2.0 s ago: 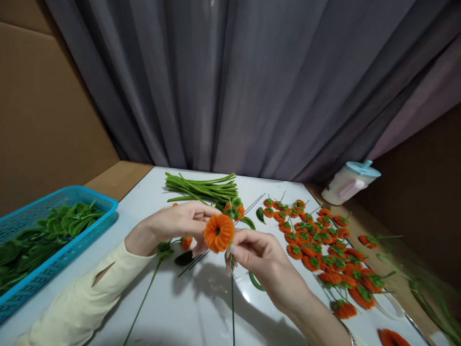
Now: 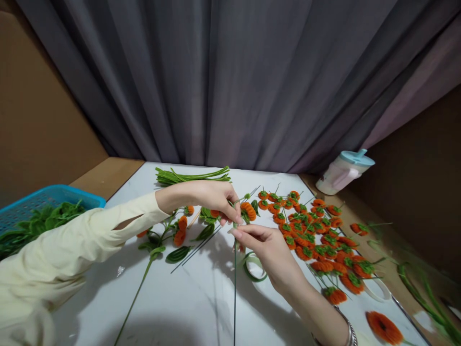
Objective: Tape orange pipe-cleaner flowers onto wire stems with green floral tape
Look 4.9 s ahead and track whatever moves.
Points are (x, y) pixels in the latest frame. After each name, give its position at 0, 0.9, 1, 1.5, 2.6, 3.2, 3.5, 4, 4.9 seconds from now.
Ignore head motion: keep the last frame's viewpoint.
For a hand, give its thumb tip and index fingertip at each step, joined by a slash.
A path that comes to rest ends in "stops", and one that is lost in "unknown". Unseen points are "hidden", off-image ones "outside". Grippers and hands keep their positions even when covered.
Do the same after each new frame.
wire stem with two orange flowers: (236, 229) (236, 229) (236, 229) (234, 229) (240, 235) (246, 239) (247, 243) (245, 237) (243, 234)
left hand: (245, 224)/(236, 226) (242, 224)/(231, 224) (241, 224)/(231, 224) (239, 225)/(229, 225) (250, 235)/(240, 233) (251, 242)/(253, 237) (248, 247)/(252, 238) (233, 197)/(223, 193) (243, 226)/(237, 235)
right hand: (231, 230)/(231, 235) (238, 230)/(242, 237) (237, 230)/(241, 237) (232, 232)/(239, 234) (241, 241)/(239, 237) (245, 258)/(245, 250) (247, 254)/(256, 260) (244, 234)/(246, 248) (246, 237)/(245, 251)

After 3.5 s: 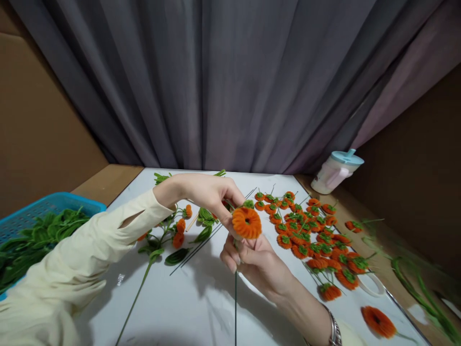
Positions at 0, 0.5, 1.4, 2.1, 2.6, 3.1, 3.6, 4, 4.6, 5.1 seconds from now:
wire stem with two orange flowers: (238, 238) (237, 234) (236, 231) (235, 233) (241, 235) (245, 235) (248, 233) (249, 232) (254, 235) (243, 232)
left hand: (238, 242)/(244, 234) (223, 197)/(215, 193) (235, 224)/(230, 233) (236, 221)/(231, 235) (241, 227)/(232, 241) (246, 231)/(236, 247) (248, 218)/(242, 241) (231, 228)/(241, 223) (256, 256)/(249, 253) (251, 231)/(241, 235)
right hand: (237, 247)/(247, 255) (237, 231)/(239, 244) (238, 235)/(237, 248) (240, 233)/(241, 246) (239, 236)/(245, 244) (245, 244)/(245, 252) (248, 241)/(248, 249) (248, 240)/(249, 253) (259, 235)/(254, 251) (248, 239)/(241, 250)

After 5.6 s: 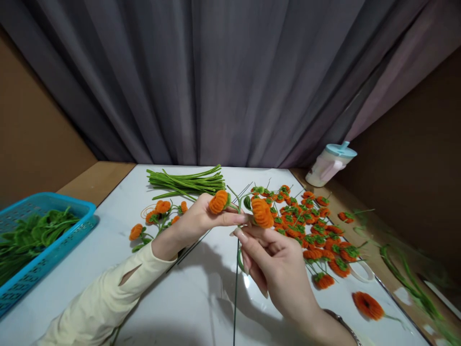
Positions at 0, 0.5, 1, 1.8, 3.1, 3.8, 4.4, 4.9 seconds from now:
wire stem with two orange flowers: (240, 227) (238, 229) (239, 229) (233, 225) (226, 226) (226, 227) (224, 228) (223, 230)
left hand: (247, 220)/(232, 224) (245, 223)/(242, 232) (250, 226)/(244, 231) (163, 218)/(172, 214) (227, 218)/(230, 220) (221, 223)/(227, 228) (211, 221)/(220, 225) (225, 228)/(222, 239)
right hand: (236, 229)/(244, 257) (236, 237)/(238, 250) (233, 241)/(237, 243) (232, 227)/(235, 236) (225, 224)/(228, 235) (223, 226)/(226, 239) (222, 229)/(221, 240) (222, 234)/(228, 247)

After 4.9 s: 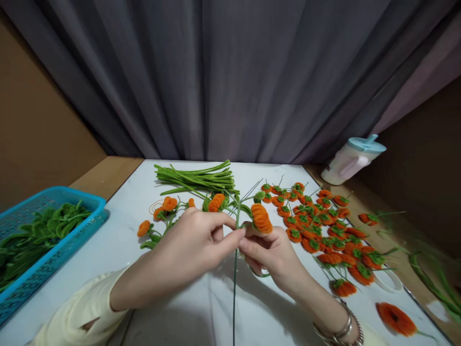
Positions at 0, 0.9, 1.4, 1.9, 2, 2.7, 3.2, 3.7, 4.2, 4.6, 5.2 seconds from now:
wire stem with two orange flowers: (237, 233) (257, 237) (248, 236) (255, 232) (253, 231) (258, 238) (255, 236) (250, 243) (250, 245) (242, 242) (242, 238)
left hand: (238, 231)/(235, 242) (256, 249)/(258, 248) (260, 235)/(245, 242) (260, 229)/(255, 235) (259, 225)/(252, 241) (263, 239)/(256, 256) (264, 233)/(258, 251) (257, 246)/(265, 230) (256, 247)/(257, 242) (243, 240)/(240, 246) (211, 216)/(228, 217)
right hand: (237, 239)/(242, 251) (256, 243)/(261, 254) (244, 240)/(272, 261) (250, 240)/(267, 254) (249, 242)/(256, 251) (253, 253)/(264, 260) (250, 249)/(253, 252) (245, 261)/(248, 269) (245, 266)/(244, 271) (239, 246)/(237, 266) (237, 239)/(237, 256)

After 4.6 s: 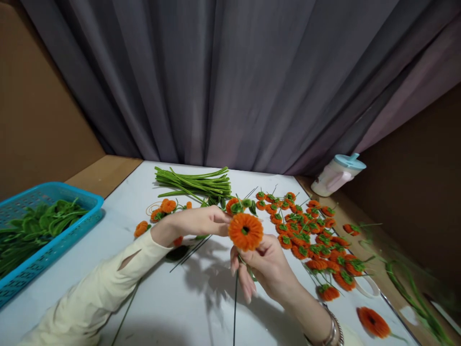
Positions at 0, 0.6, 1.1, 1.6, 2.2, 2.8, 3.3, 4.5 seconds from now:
wire stem with two orange flowers: (240, 242) (240, 239) (232, 235) (230, 237) (234, 237) stops
left hand: (241, 240)/(238, 246) (217, 216)/(230, 218) (232, 213)/(228, 226) (237, 218)/(223, 228) (239, 221)/(224, 230) (248, 229)/(233, 234) (243, 233)/(237, 239) (249, 230)/(250, 239)
right hand: (238, 245)/(234, 265) (236, 239)/(235, 256) (231, 236)/(231, 255) (225, 239)/(232, 258) (233, 246)/(230, 257) (234, 255)/(233, 266) (231, 253)/(232, 278) (233, 243)/(232, 257)

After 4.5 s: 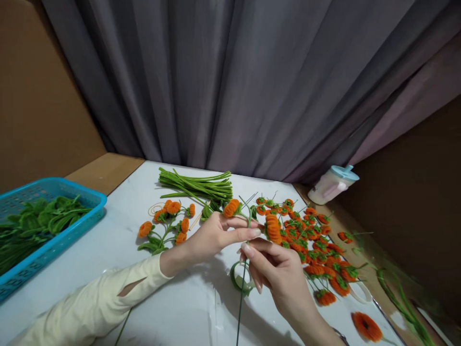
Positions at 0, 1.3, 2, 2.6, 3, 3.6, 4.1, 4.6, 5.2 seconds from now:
wire stem with two orange flowers: (247, 240) (240, 230) stops
left hand: (260, 233)/(259, 242) (165, 223)/(169, 218) (167, 220)/(170, 218) (158, 215)/(166, 210) (166, 219)/(169, 215) (166, 221)/(165, 222) (166, 221)/(166, 221) (166, 220)/(166, 220) (169, 217)/(167, 217)
right hand: (243, 245)/(241, 259) (235, 236)/(236, 250) (239, 237)/(238, 249) (236, 238)/(236, 246) (237, 232)/(237, 247) stops

